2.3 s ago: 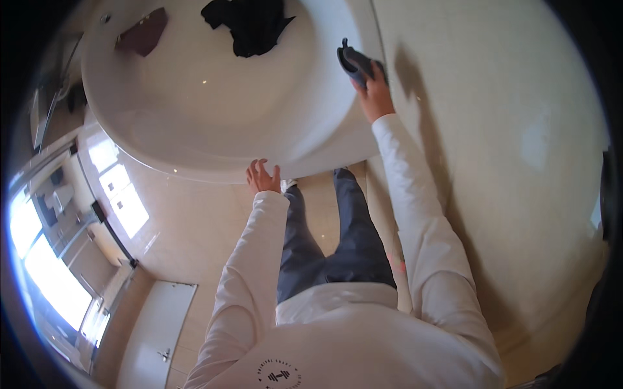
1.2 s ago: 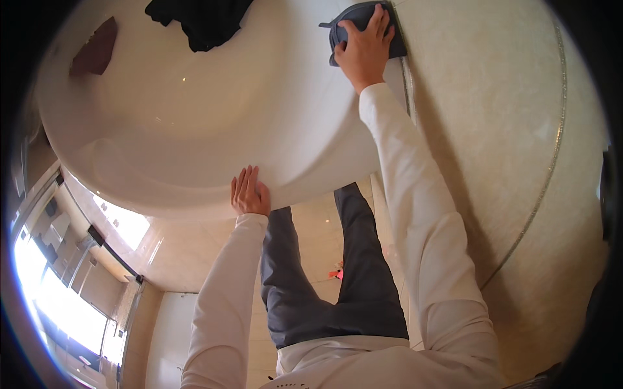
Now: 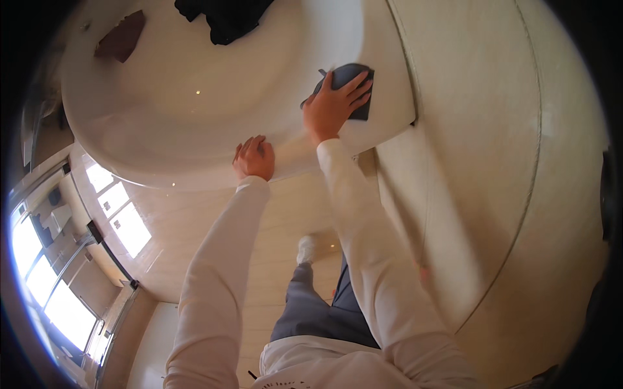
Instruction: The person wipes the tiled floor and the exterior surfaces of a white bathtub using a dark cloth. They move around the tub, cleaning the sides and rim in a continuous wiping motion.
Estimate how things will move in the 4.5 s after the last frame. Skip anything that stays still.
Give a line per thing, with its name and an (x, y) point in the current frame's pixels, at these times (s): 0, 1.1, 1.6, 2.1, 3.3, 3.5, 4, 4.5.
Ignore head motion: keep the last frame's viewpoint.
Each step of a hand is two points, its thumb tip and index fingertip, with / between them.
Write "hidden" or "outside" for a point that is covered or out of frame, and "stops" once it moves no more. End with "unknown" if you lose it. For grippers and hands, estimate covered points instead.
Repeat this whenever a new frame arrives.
folded dark gray cloth: (345, 91) (292, 155) (366, 109) (411, 54) (341, 201) (373, 144) (348, 201) (590, 238)
left hand: (263, 143)/(264, 139) (255, 126)/(256, 129) (261, 139)/(262, 137) (262, 140)/(264, 139) (269, 132)/(270, 136) (261, 131)/(263, 136) (272, 132)/(272, 138) (274, 129)/(273, 134)
right hand: (319, 90)/(333, 71) (296, 151)/(294, 131) (413, 124)/(362, 81) (400, 63)/(402, 54) (344, 194)/(348, 190) (373, 148)/(370, 155) (364, 189)/(358, 188) (551, 224)/(544, 197)

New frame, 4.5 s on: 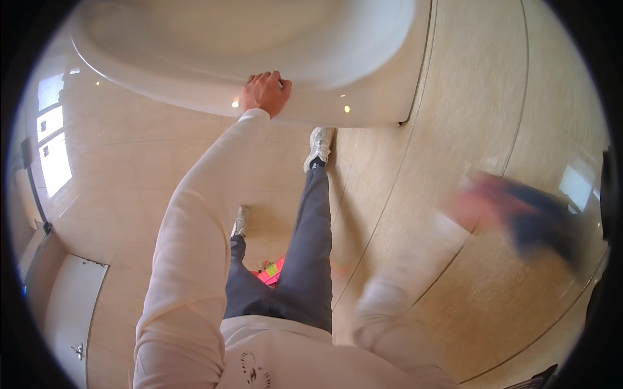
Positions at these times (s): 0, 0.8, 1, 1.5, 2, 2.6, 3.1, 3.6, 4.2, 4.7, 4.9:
folded dark gray cloth: (535, 222) (394, 110) (348, 104) (435, 90) (359, 97) (402, 49) (400, 58) (392, 99) (405, 37) (398, 86) (394, 102)
left hand: (279, 83)/(274, 87) (273, 85)/(269, 88) (277, 84)/(273, 88) (270, 84)/(267, 88) (270, 85)/(267, 87) (261, 95)/(263, 92) (263, 90)/(263, 85) (265, 90)/(264, 82) (263, 102)/(266, 92) (265, 87)/(268, 81) (266, 84)/(268, 79)
right hand: (508, 210)/(503, 195) (368, 134)/(381, 127) (325, 130)/(337, 125) (414, 103)/(426, 95) (339, 94)/(363, 87) (382, 38)/(402, 24) (387, 43)/(400, 30) (377, 85)/(392, 72) (389, 26)/(398, 9) (381, 73)/(401, 60) (386, 86)/(401, 77)

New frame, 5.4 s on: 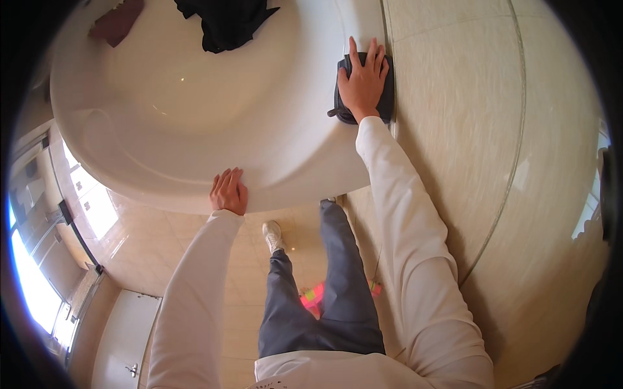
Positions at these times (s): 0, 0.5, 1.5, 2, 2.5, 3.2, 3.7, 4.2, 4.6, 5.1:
folded dark gray cloth: (365, 88) (360, 103) (371, 63) (364, 84) (305, 148) (352, 90) (315, 130) (331, 115) (323, 138) (340, 120)
right hand: (344, 68)/(354, 42) (341, 87)/(364, 64) (349, 70)/(380, 41) (343, 94)/(346, 75) (289, 162)/(288, 145) (334, 106)/(335, 95) (297, 145)/(300, 134) (308, 133)/(314, 114) (300, 151)/(314, 131) (321, 118)/(328, 99)

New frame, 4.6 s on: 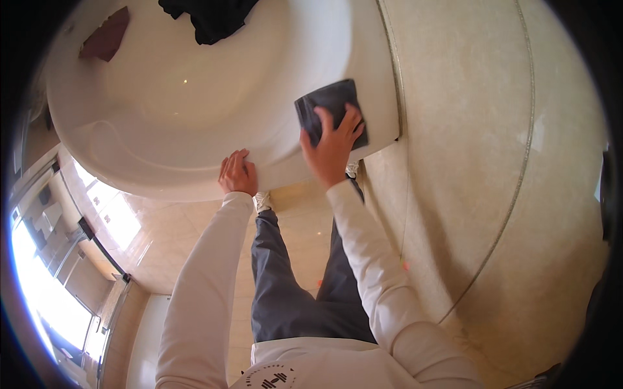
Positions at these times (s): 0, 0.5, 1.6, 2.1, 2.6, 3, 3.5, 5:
folded dark gray cloth: (331, 115) (345, 96) (320, 138) (367, 65) (370, 44) (383, 126) (375, 113) (378, 46)
left hand: (246, 161)/(247, 153) (249, 162)/(250, 153) (253, 149)/(252, 145) (256, 166)/(255, 159) (253, 168)/(253, 159) (252, 163)/(253, 155) (255, 164)/(255, 158) (256, 172)/(257, 161)
right hand: (310, 130)/(321, 109) (326, 95)/(331, 77) (294, 127)/(316, 105) (347, 59)/(345, 38) (358, 30)/(359, 13) (371, 110)/(380, 94) (361, 98)/(370, 81) (363, 36)/(366, 19)

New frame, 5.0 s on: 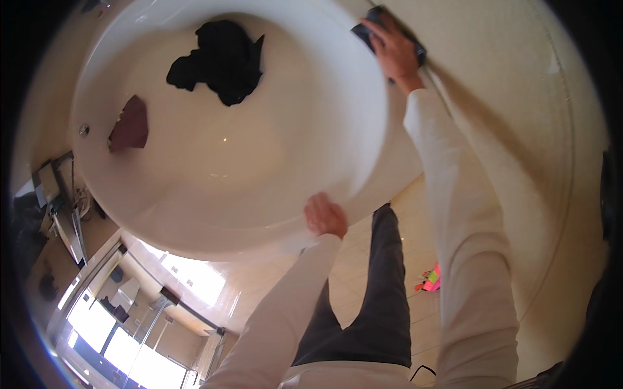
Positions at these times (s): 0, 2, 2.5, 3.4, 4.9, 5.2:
folded dark gray cloth: (388, 41) (372, 94) (360, 64) (370, 142) (321, 174) (263, 227)
left hand: (329, 204)/(326, 193) (382, 85)/(354, 62) (367, 31)/(329, 20) (382, 140)/(359, 112) (332, 162)/(323, 146) (275, 224)/(277, 206)
right hand: (370, 36)/(363, 20) (412, 114)/(414, 117) (421, 119)/(423, 123) (417, 111)/(419, 115) (419, 116)/(420, 119) (425, 118)/(424, 120)

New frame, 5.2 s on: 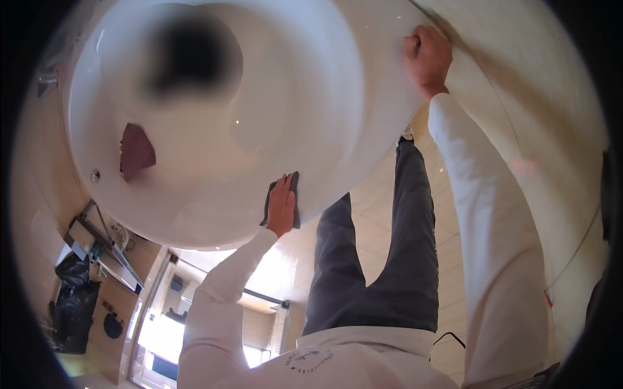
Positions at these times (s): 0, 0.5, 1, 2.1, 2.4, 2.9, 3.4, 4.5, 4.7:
folded dark gray cloth: (282, 200) (345, 123) (338, 21) (361, 135) (358, 143) (363, 66) (345, 3) (364, 4) (363, 0)
left hand: (293, 194)/(290, 175) (354, 105)/(335, 91) outside (389, 142)/(381, 115) (315, 171)/(298, 160) (317, 166)/(309, 158) (316, 169)/(313, 161) (316, 179)/(311, 167) (315, 179)/(310, 166)
right hand: (413, 37)/(413, 40) (417, 38)/(417, 41) (414, 36)/(412, 40) (408, 35)/(408, 39) (383, 128)/(379, 109) (341, 86)/(337, 54) (333, 17)/outside (351, 22)/outside (351, 16)/outside

